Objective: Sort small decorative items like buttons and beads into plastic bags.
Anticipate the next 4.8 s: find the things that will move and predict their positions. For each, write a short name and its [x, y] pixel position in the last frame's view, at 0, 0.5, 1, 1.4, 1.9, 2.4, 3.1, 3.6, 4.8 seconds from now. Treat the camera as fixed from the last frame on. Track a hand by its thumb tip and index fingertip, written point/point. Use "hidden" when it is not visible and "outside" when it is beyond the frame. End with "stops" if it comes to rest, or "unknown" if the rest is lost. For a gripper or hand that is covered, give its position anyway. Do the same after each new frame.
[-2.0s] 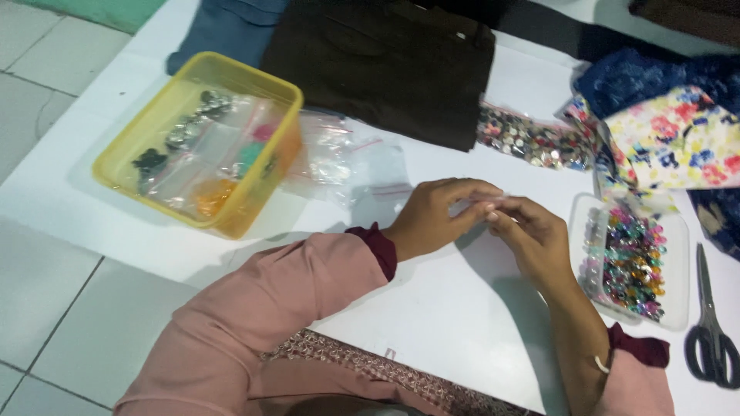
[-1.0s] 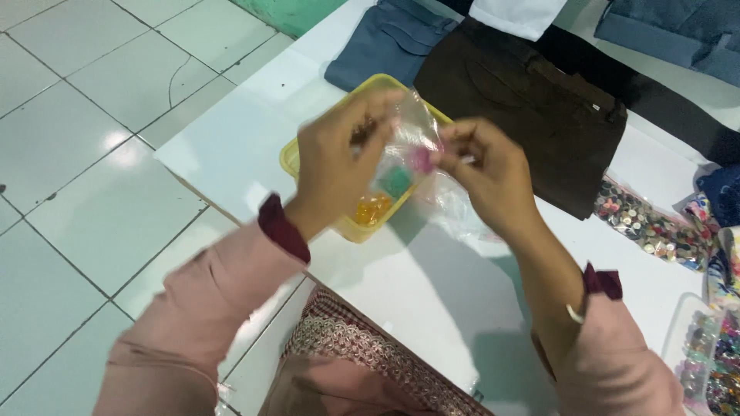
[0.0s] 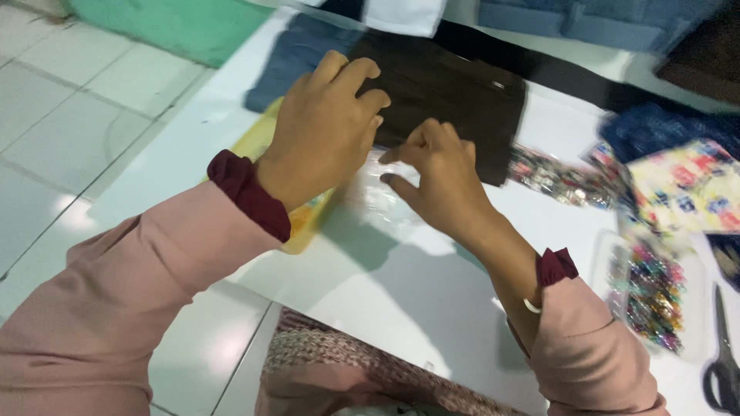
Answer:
left hand: [377, 112]/[378, 107] [607, 254]/[616, 246] [626, 278]/[633, 274] [640, 269]/[633, 264] [639, 265]/[646, 259] [658, 258]/[660, 258] [668, 260]/[662, 259] [667, 263]/[674, 254] [650, 279]/[647, 277]
right hand: [387, 181]/[382, 160] [676, 277]/[673, 264] [673, 299]/[670, 282] [661, 278]/[662, 263] [685, 274]/[685, 260] [664, 277]/[671, 271] [683, 273]/[684, 264] [688, 273]/[690, 263] [654, 293]/[652, 287]

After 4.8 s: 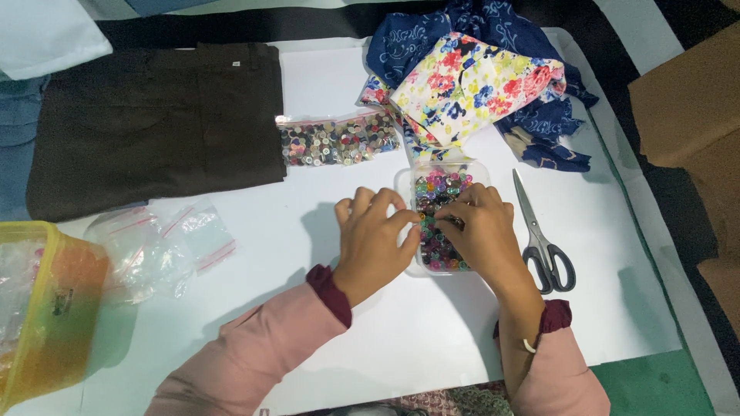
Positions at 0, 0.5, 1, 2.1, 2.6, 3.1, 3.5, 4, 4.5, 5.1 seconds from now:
left hand: [415, 226]/[414, 224] [423, 221]/[421, 229] [431, 210]/[429, 211] [344, 234]/[350, 224] [426, 225]/[423, 223] [423, 221]/[424, 215] [426, 221]/[428, 216] [431, 221]/[429, 213] [333, 225]/[330, 222] [339, 263]/[343, 253]
right hand: [443, 224]/[440, 219] [448, 228]/[445, 218] [450, 207]/[452, 201] [433, 205]/[435, 210] [457, 208]/[456, 206] [462, 207]/[462, 208] [459, 213]/[458, 207] [458, 210]/[460, 208] [444, 206]/[442, 216] [358, 264]/[356, 264]

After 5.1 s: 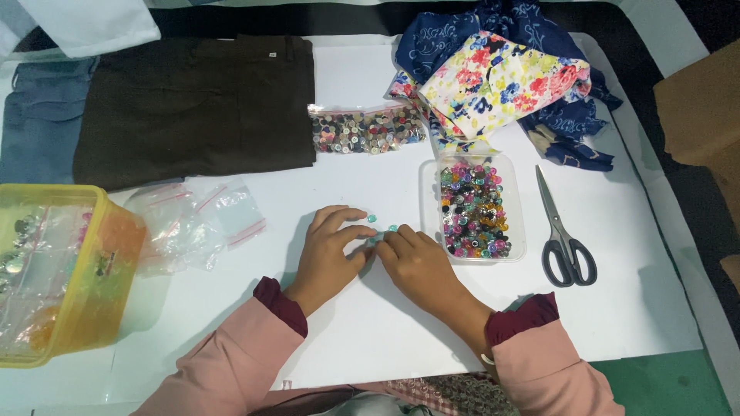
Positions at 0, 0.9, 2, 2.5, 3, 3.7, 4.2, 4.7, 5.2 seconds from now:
left hand: [365, 248]/[370, 238] [459, 222]/[457, 215] [460, 220]/[462, 214] [460, 220]/[460, 213] [460, 220]/[460, 211] [417, 202]/[412, 199] [363, 242]/[359, 235] [358, 233]/[368, 218] [324, 220]/[330, 208]
right hand: [386, 248]/[384, 248] [494, 204]/[490, 197] [478, 213]/[481, 208] [484, 210]/[483, 208] [489, 213]/[486, 210] [482, 200]/[480, 197] [386, 240]/[389, 244] [394, 234]/[398, 241] [479, 185]/[473, 184]

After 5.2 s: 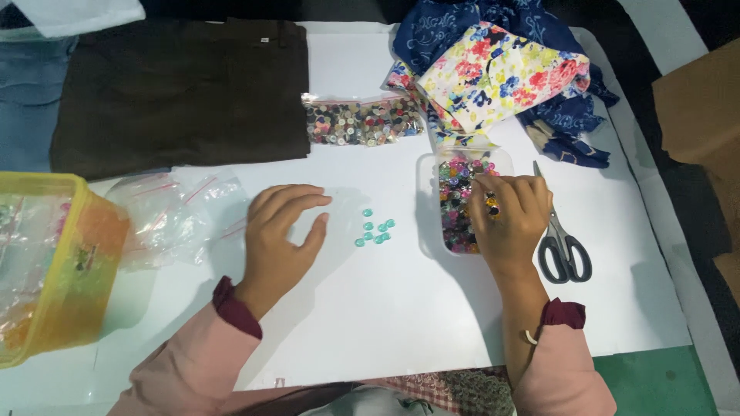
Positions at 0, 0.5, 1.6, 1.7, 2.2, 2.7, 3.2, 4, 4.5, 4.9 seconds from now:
small clear zip bag for teal buttons: [225, 206] [225, 206] [234, 219] [238, 217] [310, 213] [315, 214] [303, 210] [300, 207] [309, 209] [323, 217]
teal button: [367, 213] [367, 213] [367, 213] [367, 213] [367, 213] [367, 213] [367, 213] [356, 206] [349, 202] [311, 219]
left hand: [323, 213]/[330, 201] [197, 238]/[191, 210] [210, 216]/[213, 201] [207, 214]/[210, 206] [290, 227]/[298, 189] [297, 209]/[301, 203] [296, 203]/[295, 202] [302, 208]/[284, 212] [309, 210]/[293, 213] [321, 220]/[306, 221]
right hand: [482, 179]/[477, 178] [304, 251]/[299, 259] [234, 230]/[214, 208] [243, 228]/[221, 203] [316, 212]/[302, 211] [322, 210]/[311, 204] [376, 176]/[369, 169] [375, 228]/[368, 214] [345, 208]/[340, 196] [309, 221]/[301, 213]

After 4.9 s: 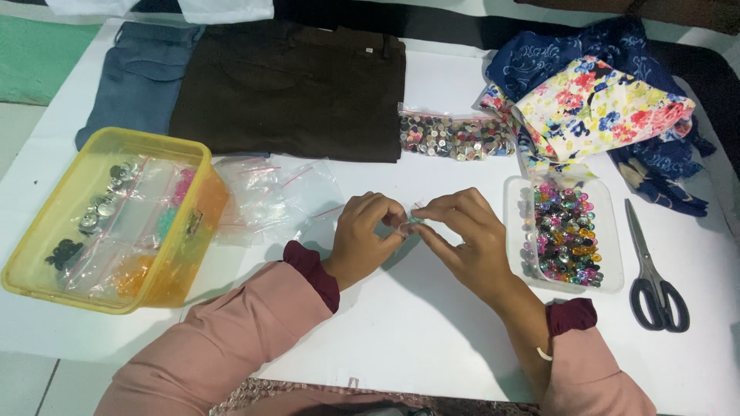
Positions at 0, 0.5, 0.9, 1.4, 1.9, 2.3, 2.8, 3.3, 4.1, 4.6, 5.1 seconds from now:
teal button: [467, 243] [467, 243] [467, 243] [467, 243] [467, 243] [463, 235] [431, 222] [420, 233] hidden hidden hidden
teal button: [467, 256] [467, 256] [467, 256] [467, 256] [467, 256] [467, 256] [467, 256] [467, 256] [467, 256] [459, 208] [423, 232]
left hand: [411, 225]/[400, 223] [397, 227]/[399, 218] [426, 248]/[423, 202] [420, 250]/[423, 216] [411, 232]/[408, 192] [415, 233]/[405, 199] [424, 242]/[411, 202] [423, 243]/[423, 213] [424, 236]/[421, 203] [423, 239]/[419, 206] [427, 242]/[426, 207]
right hand: [415, 221]/[412, 211] [411, 232]/[411, 221] [419, 228]/[413, 229] [427, 229]/[421, 231] [477, 238]/[468, 228] [471, 240]/[463, 231] [431, 226]/[431, 215] [422, 236]/[420, 227] [472, 270]/[467, 251] [461, 216]/[461, 201] [427, 232]/[425, 216]

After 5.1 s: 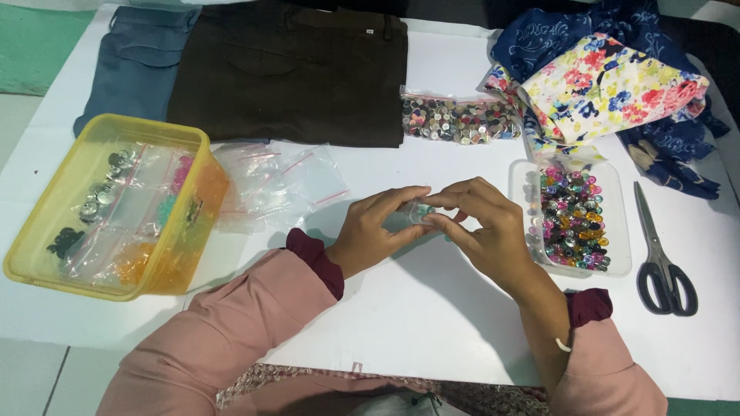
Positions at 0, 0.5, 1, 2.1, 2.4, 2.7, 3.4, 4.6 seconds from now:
small clear zip bag for teal buttons: [412, 214] [413, 210] [415, 211] [329, 252] [160, 279] [55, 221] [83, 228] hidden
teal button: [448, 238] [448, 238] [445, 203] hidden hidden hidden hidden hidden
left hand: [429, 226]/[429, 190] [427, 224]/[425, 187] [427, 225]/[428, 187] [309, 253]/[312, 239] [154, 265]/[141, 256] [18, 222]/outside [100, 215]/[80, 201] [546, 195]/[541, 199]
right hand: [429, 215]/[427, 199] [453, 246]/[446, 230] [443, 206]/[451, 195] [337, 272]/[336, 249] [217, 269]/[216, 258] [120, 208]/[122, 177] [160, 225]/[162, 207] [584, 202]/[581, 188]

